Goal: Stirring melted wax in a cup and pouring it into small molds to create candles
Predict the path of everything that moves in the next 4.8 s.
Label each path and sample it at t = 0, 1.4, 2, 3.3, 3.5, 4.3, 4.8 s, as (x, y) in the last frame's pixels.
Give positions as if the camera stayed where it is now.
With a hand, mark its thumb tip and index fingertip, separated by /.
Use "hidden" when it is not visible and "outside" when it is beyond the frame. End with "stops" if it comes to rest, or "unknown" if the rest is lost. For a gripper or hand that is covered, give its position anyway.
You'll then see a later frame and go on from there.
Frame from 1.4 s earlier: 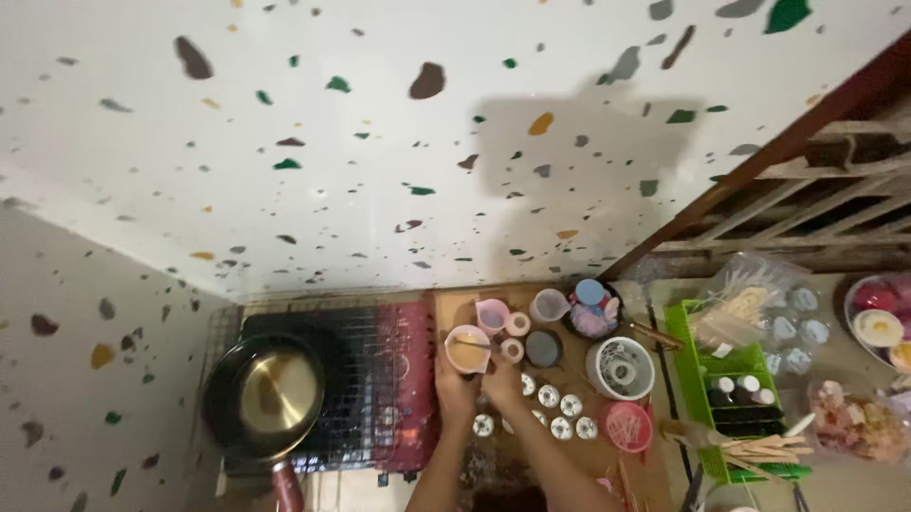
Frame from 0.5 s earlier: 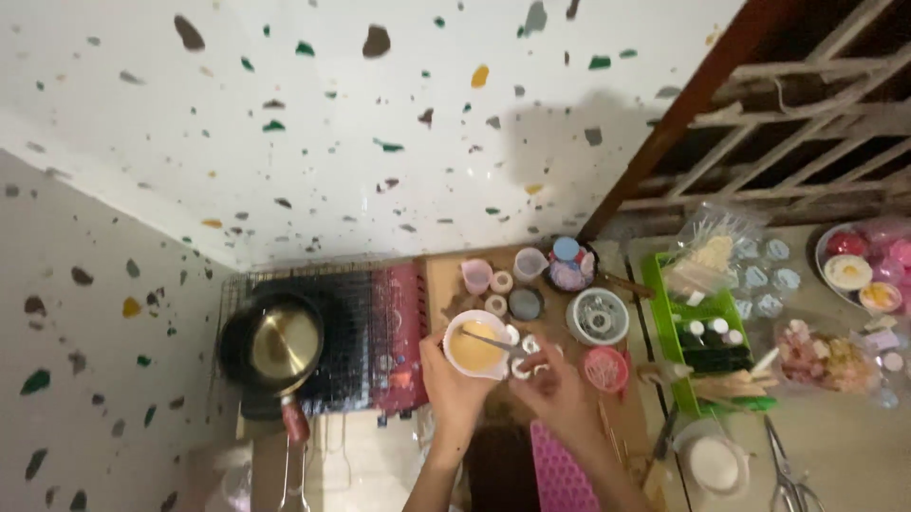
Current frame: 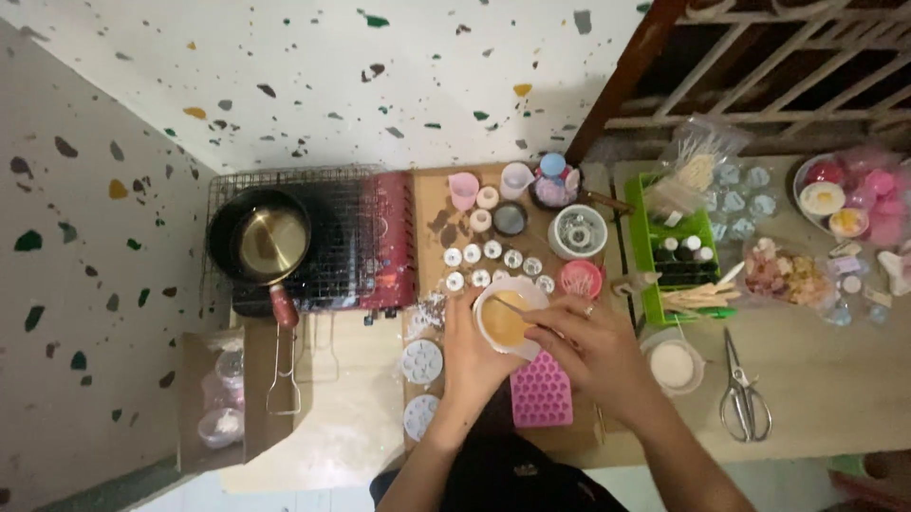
left hand: (541, 349)/(484, 291) (540, 341)/(492, 283) (535, 339)/(491, 286) (528, 330)/(483, 278) (528, 333)/(482, 276) (524, 325)/(481, 274) (518, 321)/(479, 273)
right hand: (533, 329)/(521, 320) (541, 321)/(534, 320) (540, 328)/(530, 323) (514, 313)/(517, 312) (507, 314)/(508, 315) (496, 309)/(499, 303) (493, 317)/(499, 311)

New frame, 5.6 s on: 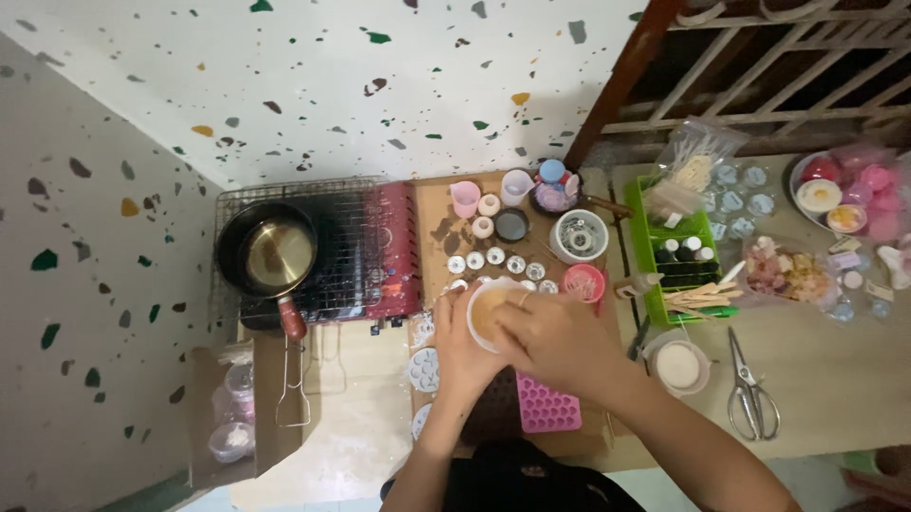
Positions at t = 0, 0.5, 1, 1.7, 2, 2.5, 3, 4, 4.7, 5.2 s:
left hand: (518, 325)/(481, 286) (511, 321)/(485, 295) (511, 324)/(480, 280) (515, 333)/(482, 286) (522, 333)/(487, 285) (514, 330)/(484, 290) (489, 327)/(476, 284) (512, 328)/(485, 287) stops
right hand: (496, 334)/(505, 328) (498, 321)/(507, 321) (513, 308)/(517, 305) (508, 319)/(503, 317) (514, 314)/(509, 308) (505, 326)/(504, 322) (510, 328)/(516, 332) (510, 317)/(509, 308) (501, 332)/(504, 333) (507, 342)/(516, 345)

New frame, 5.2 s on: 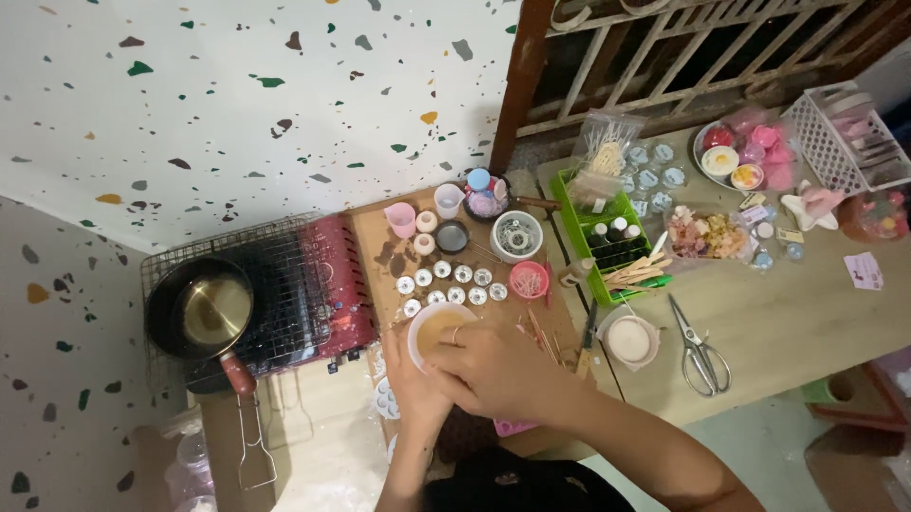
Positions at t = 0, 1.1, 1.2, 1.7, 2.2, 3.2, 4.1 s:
translucent plastic pouring cup: (441, 337) (447, 344) (448, 346) (449, 349) stops
left hand: (455, 352)/(429, 320) (487, 357)/(433, 325) (490, 357)/(428, 318) (486, 354)/(425, 316) stops
right hand: (434, 370)/(446, 371) (444, 362)/(445, 371) (444, 347)/(447, 349) (447, 344)/(441, 344) (445, 344)/(443, 347) (442, 369)/(447, 373) (447, 351)/(442, 345)

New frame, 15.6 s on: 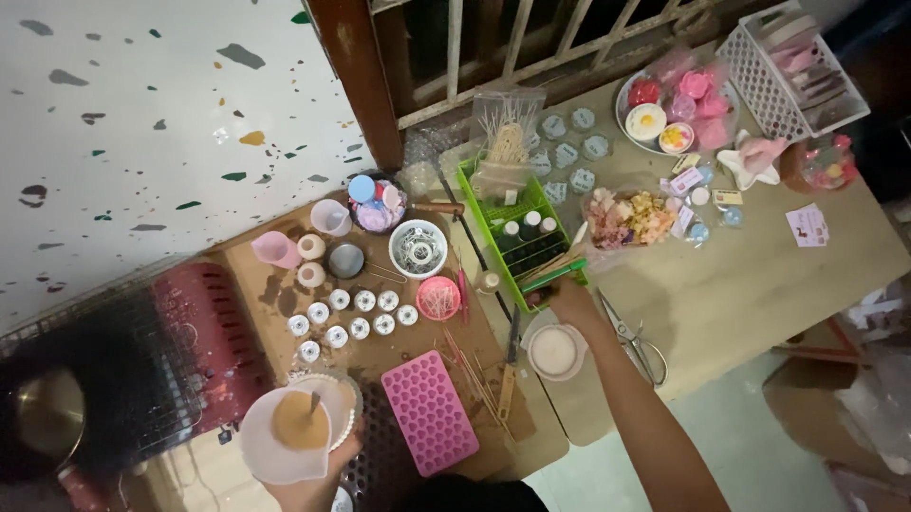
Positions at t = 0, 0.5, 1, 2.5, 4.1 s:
red dye bottle with black cap: hidden hidden hidden (554, 295) (559, 329)
right hand: (550, 296)/(550, 293) (539, 298)/(542, 292) (542, 291)/(543, 288) (594, 312)/(589, 275) (593, 331)/(584, 289)

